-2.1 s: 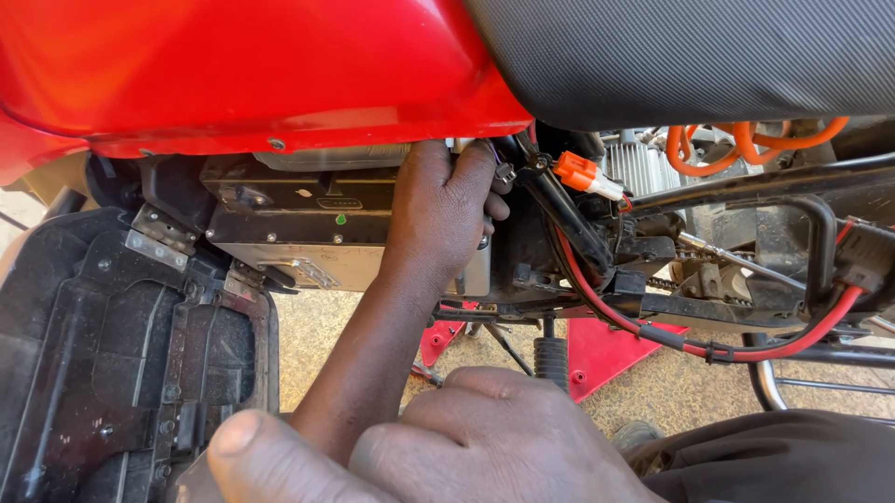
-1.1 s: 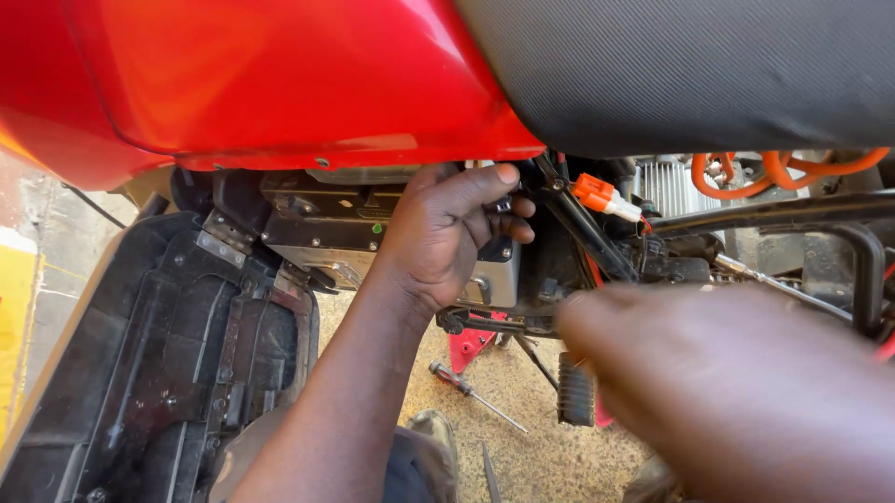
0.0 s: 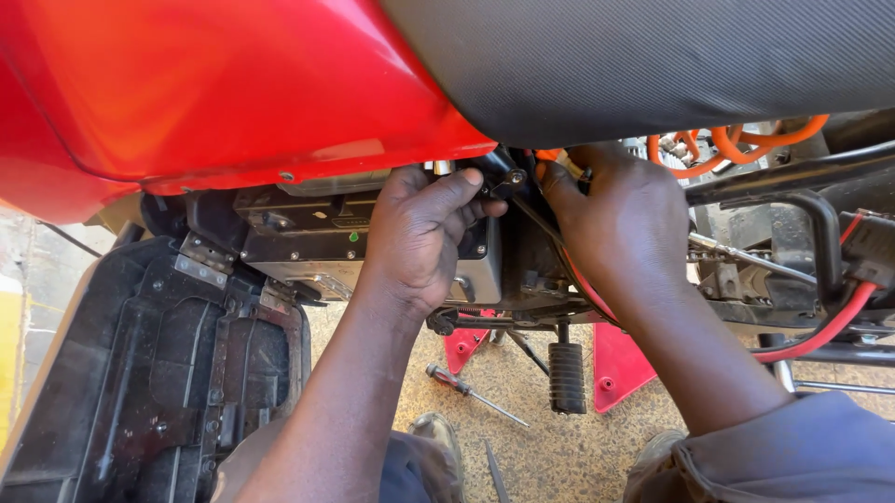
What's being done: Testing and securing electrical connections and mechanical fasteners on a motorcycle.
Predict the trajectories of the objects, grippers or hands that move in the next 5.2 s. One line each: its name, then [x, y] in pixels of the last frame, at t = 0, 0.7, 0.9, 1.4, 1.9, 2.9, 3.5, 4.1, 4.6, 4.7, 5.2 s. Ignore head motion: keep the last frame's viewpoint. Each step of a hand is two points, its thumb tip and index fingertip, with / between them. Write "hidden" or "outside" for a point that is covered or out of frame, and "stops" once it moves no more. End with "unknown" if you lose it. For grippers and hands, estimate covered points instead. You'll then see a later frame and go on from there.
orange electrical connector: [550, 154] [542, 165] [538, 167] [541, 172] stops
white wire plug: [573, 169] [552, 193] [548, 193] [550, 198] stops
left hand: [476, 178]/[472, 147] [483, 171]/[485, 143] [504, 149]/[479, 110] [511, 149]/[482, 112] [510, 150]/[481, 114] [511, 147]/[482, 108] [513, 152]/[488, 111] [513, 151]/[495, 114] [511, 150]/[486, 111] stops
right hand: [545, 167]/[573, 187] [529, 214]/[560, 211] [530, 225]/[555, 212] [526, 242]/[562, 220] [530, 247]/[563, 223] [531, 252]/[566, 223] [534, 255]/[566, 224] stops

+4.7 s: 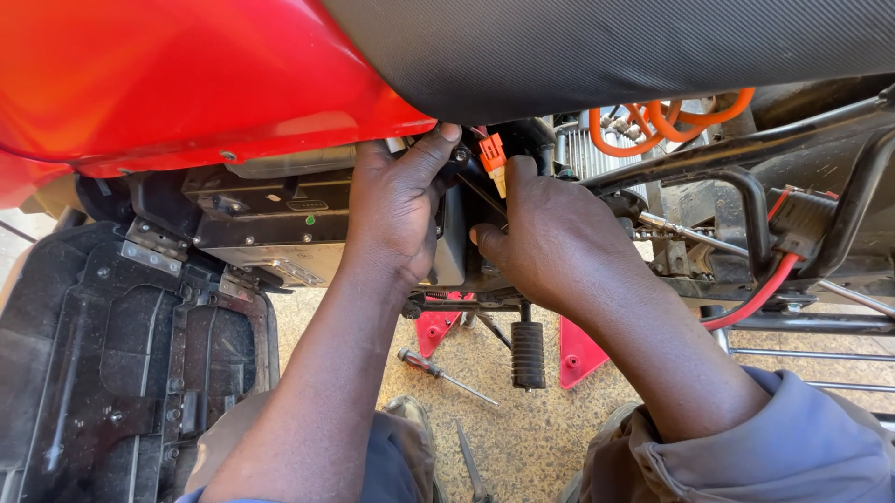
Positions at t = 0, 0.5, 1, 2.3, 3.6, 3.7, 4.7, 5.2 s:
orange electrical connector: [492, 152] [491, 152] [491, 153] [494, 152] [481, 175] [477, 182] [467, 180] [459, 189]
white wire plug: [499, 179] [498, 180] [498, 181] [502, 213] [508, 172] [502, 180] [493, 184] [488, 204]
left hand: [455, 129]/[433, 90] [454, 127]/[432, 87] [455, 127]/[429, 86] [453, 126]/[426, 88] [456, 130]/[441, 109] [453, 126]/[441, 107] [444, 158]/[435, 112] [444, 162]/[445, 126]
right hand: [485, 236]/[521, 203] [485, 239]/[519, 202] [485, 239]/[521, 203] [498, 230]/[534, 234] [492, 200]/[493, 184] [487, 207]/[491, 180] [478, 202]/[486, 178] [470, 223]/[487, 203]

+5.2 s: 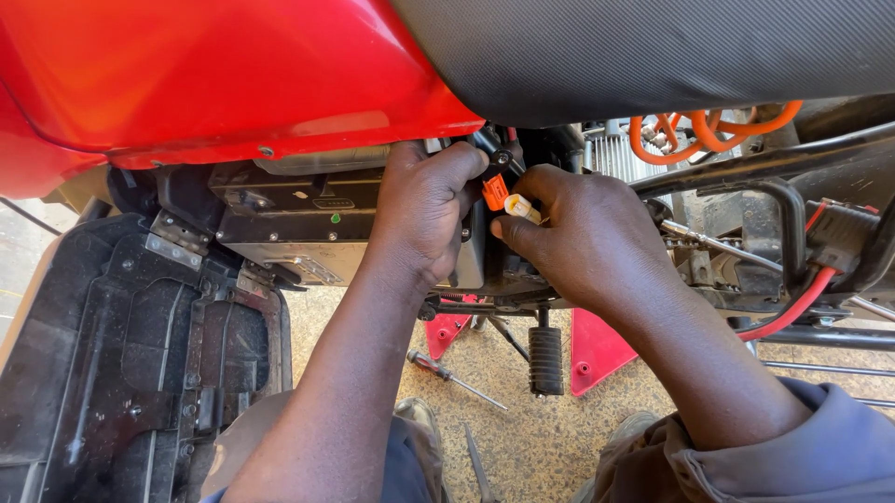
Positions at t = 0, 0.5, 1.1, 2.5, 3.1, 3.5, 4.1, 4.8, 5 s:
orange electrical connector: [495, 193] [493, 185] [489, 190] [512, 187] [528, 183] [536, 176] stops
white wire plug: [522, 208] [508, 219] [529, 190] [537, 177] [550, 205] [554, 196] [555, 189] [553, 204] [552, 207]
left hand: [482, 164]/[486, 129] [497, 196]/[491, 139] [485, 206]/[471, 167] [502, 176]/[498, 170] [520, 167]/[518, 158] [524, 167]/[520, 152] [527, 162]/[518, 144] [526, 167]/[518, 152] [525, 170]/[520, 152]
right hand: [504, 227]/[520, 207] [499, 241]/[509, 223] [512, 205]/[532, 197] [546, 203]/[550, 195] [548, 226]/[601, 250] [549, 216]/[585, 249] [546, 207]/[596, 228] [566, 231]/[538, 133] [557, 235]/[518, 142]

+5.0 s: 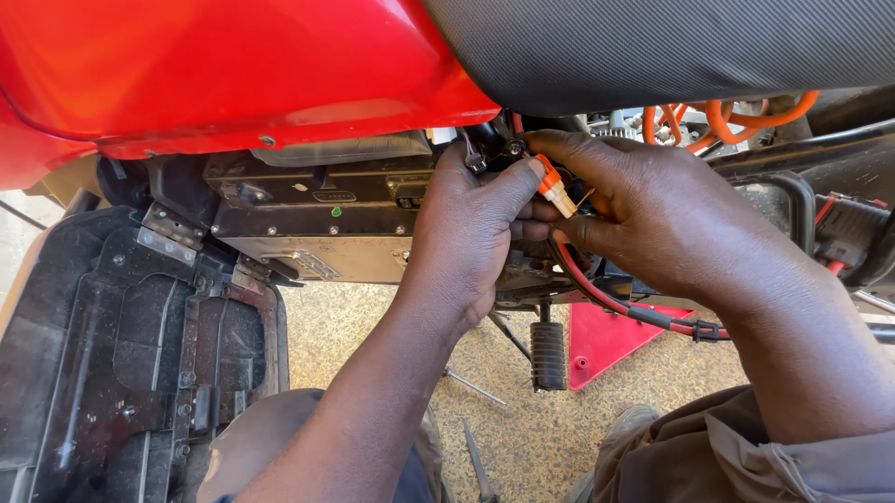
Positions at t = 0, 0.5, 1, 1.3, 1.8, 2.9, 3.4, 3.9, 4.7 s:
left hand: [536, 161]/[530, 143] [515, 180]/[523, 154] [522, 173]/[523, 153] [534, 155]/[522, 141] [524, 163]/[521, 146] [532, 161]/[523, 145] [534, 159]/[523, 145] [512, 182]/[521, 156] [513, 198]/[518, 178]
right hand: [568, 229]/[528, 132] [563, 232]/[532, 140] [564, 230]/[533, 141] [569, 226]/[538, 145] [553, 226]/[588, 220] [551, 214]/[595, 218] [572, 227]/[541, 128] [551, 227]/[535, 143] [544, 226]/[550, 134]

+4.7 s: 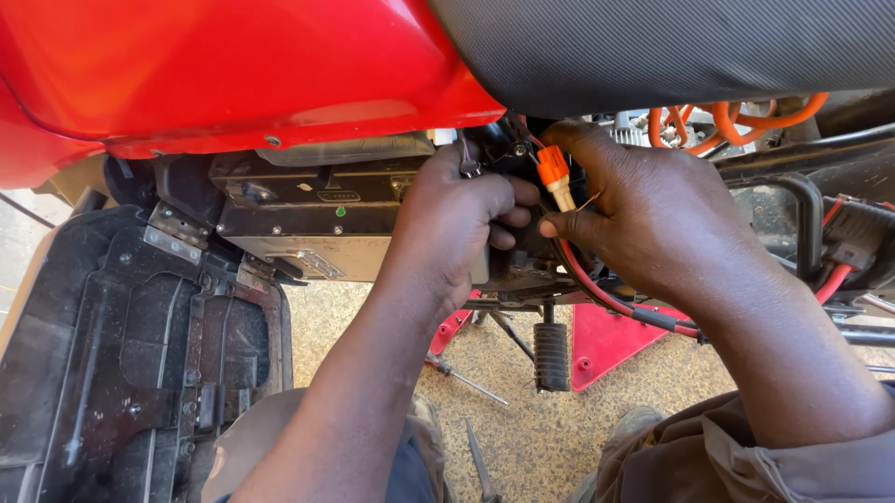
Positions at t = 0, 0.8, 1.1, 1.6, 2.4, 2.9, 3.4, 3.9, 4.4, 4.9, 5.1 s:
white wire plug: [562, 194] [564, 200] [564, 198] [579, 176] [572, 185] [568, 189] [565, 193] [563, 190] [562, 192] [563, 190] [568, 186]
left hand: [516, 199]/[522, 180] [503, 119]/[519, 160] [504, 126]/[518, 164] stops
right hand: [548, 227]/[554, 135] [566, 218]/[527, 145] [562, 219]/[530, 149] [583, 197]/[548, 119] [566, 209]/[543, 121] [554, 211]/[541, 145] [567, 215]/[529, 133] [562, 217]/[544, 155] [550, 217]/[543, 152] [556, 213]/[536, 147] [564, 209]/[534, 130]

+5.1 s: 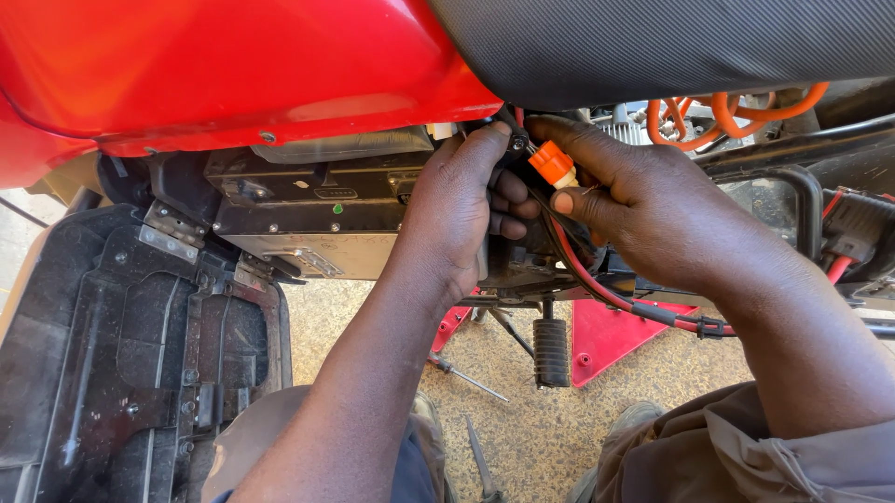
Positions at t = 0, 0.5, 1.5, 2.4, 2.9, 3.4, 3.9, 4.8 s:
right hand: [562, 202]/[532, 123] [566, 200]/[536, 133] [549, 180]/[537, 133] [566, 214]/[532, 133] [575, 223]/[524, 132] [546, 198]/[528, 133] [547, 198]/[527, 138] [549, 208]/[531, 136]

